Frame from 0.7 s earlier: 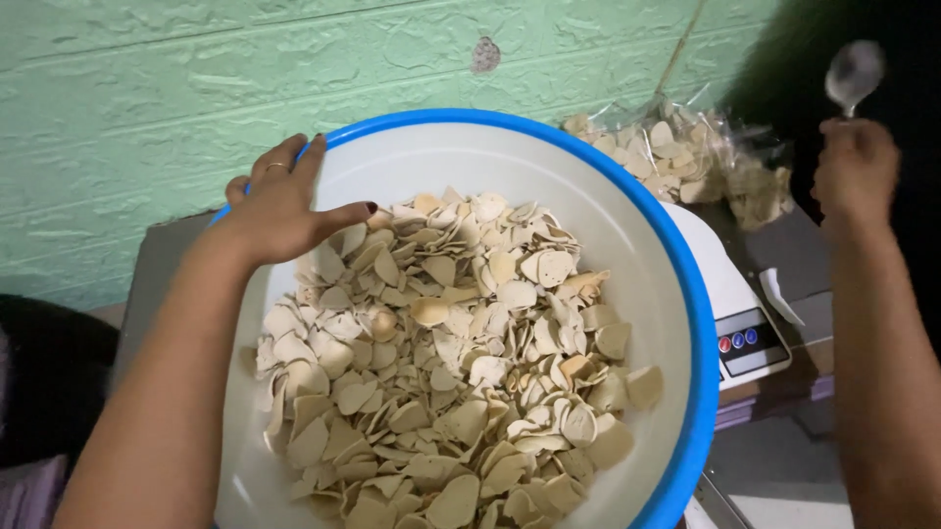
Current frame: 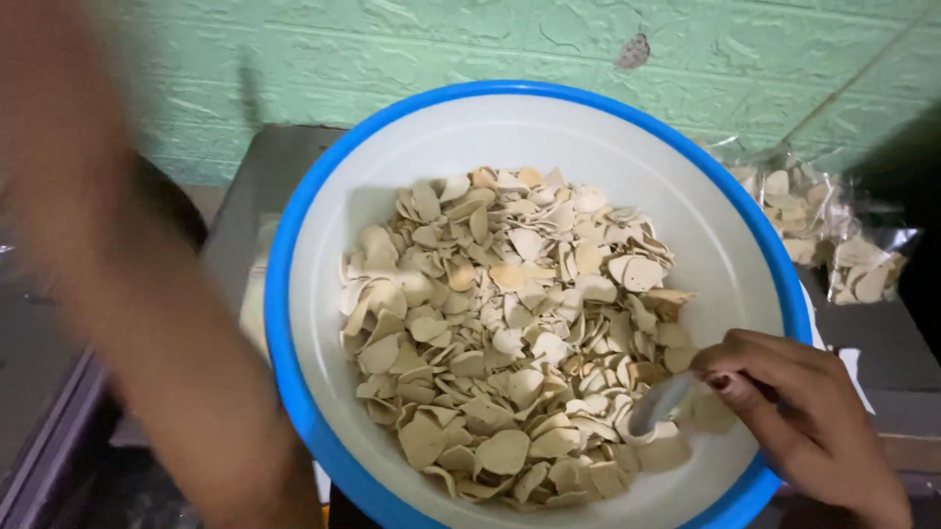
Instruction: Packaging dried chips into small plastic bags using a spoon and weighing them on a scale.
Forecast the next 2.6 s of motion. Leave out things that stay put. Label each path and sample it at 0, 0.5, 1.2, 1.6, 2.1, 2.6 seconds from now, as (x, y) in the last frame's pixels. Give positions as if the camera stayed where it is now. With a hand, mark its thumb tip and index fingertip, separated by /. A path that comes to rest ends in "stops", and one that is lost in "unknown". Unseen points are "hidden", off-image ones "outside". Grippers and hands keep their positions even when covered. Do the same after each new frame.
metal spoon: (679, 388) (737, 383) (750, 380) (744, 358) (695, 58) (630, 136)
small clear empty plastic bag: hidden hidden (270, 341) (185, 356) (566, 109) (577, 202)
left hand: (381, 49)/outside (209, 409)/(197, 382) (282, 396)/(280, 385) (131, 350)/(102, 353) (501, 63)/(497, 49) (562, 179)/(574, 107)
right hand: (716, 373)/(695, 374) (747, 372)/(723, 368) (752, 369)/(728, 365) (760, 363)/(743, 352) (639, 166)/(628, 146) (619, 193)/(621, 187)

